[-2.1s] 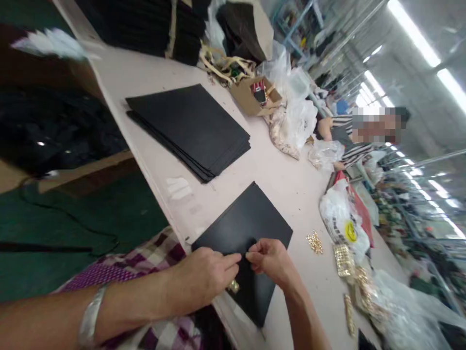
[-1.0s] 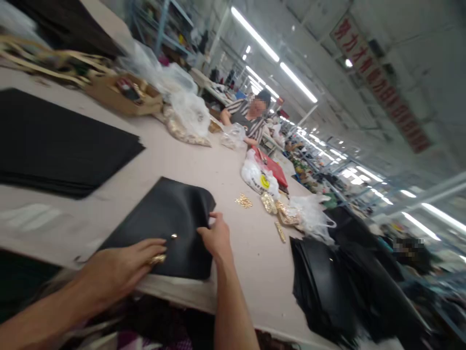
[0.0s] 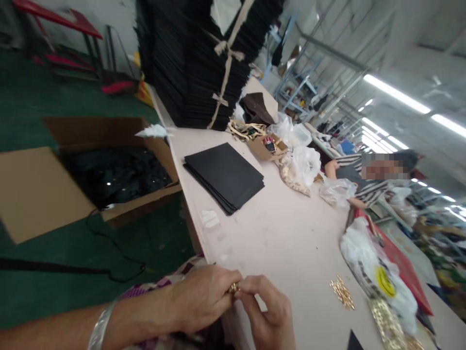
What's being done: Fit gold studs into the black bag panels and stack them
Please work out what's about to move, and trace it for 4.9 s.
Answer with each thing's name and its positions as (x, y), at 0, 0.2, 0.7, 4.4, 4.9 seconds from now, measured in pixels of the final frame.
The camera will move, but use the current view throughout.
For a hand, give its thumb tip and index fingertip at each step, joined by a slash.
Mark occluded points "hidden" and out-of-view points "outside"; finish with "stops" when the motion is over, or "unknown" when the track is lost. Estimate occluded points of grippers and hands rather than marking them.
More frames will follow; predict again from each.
black bag panel: (224, 175) (224, 175) (223, 175) (303, 276) (278, 289)
handful of gold studs: (234, 288) (207, 257) (164, 227) (270, 320) (254, 324)
left hand: (233, 294)/(234, 304) (213, 263)/(216, 273) (186, 222)/(186, 227) (264, 303)/(295, 301) (249, 320)/(273, 310)
right hand: (242, 292)/(236, 297) (218, 257)/(215, 259) (229, 196)/(225, 200) unknown

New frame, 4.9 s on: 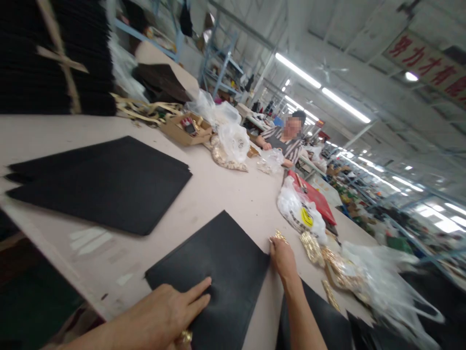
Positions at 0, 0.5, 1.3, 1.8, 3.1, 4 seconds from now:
black bag panel: (211, 282) (214, 273) (210, 287) (204, 280) outside (252, 319)
handful of gold studs: (186, 337) (189, 341) (194, 348) (187, 345) (179, 318) (153, 305)
left hand: (177, 338)/(212, 306) (196, 349)/(210, 318) (193, 343)/(206, 315) (196, 331)/(210, 313) (182, 323)/(184, 333) (127, 333)/(155, 307)
right hand: (276, 248)/(271, 243) (272, 243)/(270, 247) (214, 288)/(215, 294) (214, 288)/(218, 289) outside/(320, 342) (142, 307)/(144, 301)

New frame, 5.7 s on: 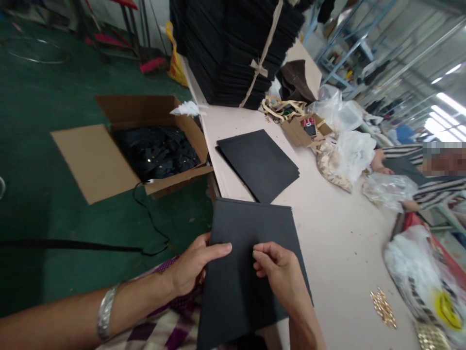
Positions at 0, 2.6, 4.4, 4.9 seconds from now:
black bag panel: (251, 270) hidden (306, 282) (306, 288)
right hand: (254, 250)/(252, 251) (377, 317)/(363, 309) (308, 311)/(306, 308) (305, 311)/(310, 307)

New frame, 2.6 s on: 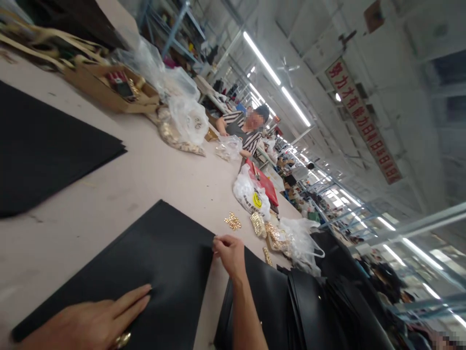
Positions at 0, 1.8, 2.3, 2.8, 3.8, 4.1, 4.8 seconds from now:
black bag panel: hidden (153, 277) (156, 280) (161, 264) (271, 283) stops
black bag panel: (44, 151) (44, 151) (44, 151) (44, 151) (44, 151) (44, 151) (13, 279)
handful of gold studs: hidden hidden hidden (129, 340) outside outside hidden
small gold stud: hidden (142, 294) (144, 293) (154, 299) hidden hidden hidden
right hand: (217, 240)/(212, 241) (149, 294)/(142, 294) (149, 294)/(155, 286) (204, 283)/(209, 262) outside (11, 287)/(0, 298) outside

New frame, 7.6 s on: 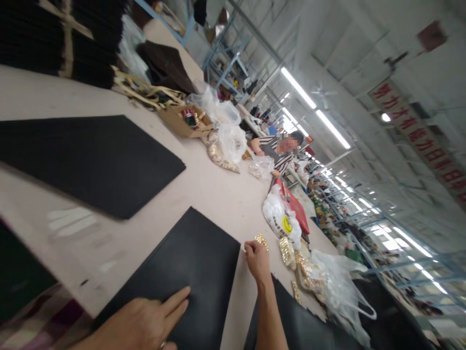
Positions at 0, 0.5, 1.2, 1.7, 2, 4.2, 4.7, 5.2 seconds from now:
black bag panel: hidden (183, 279) (182, 279) (184, 275) (188, 275) hidden (250, 339) (250, 339)
handful of gold studs: hidden hidden hidden (162, 341) (161, 339) (157, 306) (143, 307) (118, 286)
small gold stud: (244, 249) (191, 295) (195, 295) (191, 286) (192, 287) hidden hidden hidden
right hand: (249, 245)/(245, 246) (194, 294)/(189, 299) (193, 292)/(195, 294) (219, 277)/(237, 268) (221, 277)/(242, 262) unknown

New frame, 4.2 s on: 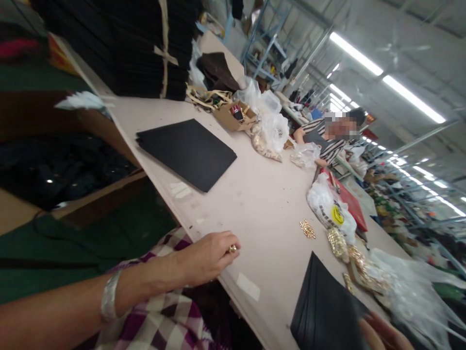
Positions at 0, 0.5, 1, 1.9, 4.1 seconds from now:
black bag panel: (189, 153) (189, 153) (189, 153) (196, 192) (236, 238)
handful of gold studs: (232, 249) (224, 247) (208, 231) (135, 206) (233, 262)
left hand: (237, 253)/(239, 257) (223, 251)/(232, 257) (204, 240)/(214, 242) (159, 197)/(158, 204) (224, 259)/(248, 247)

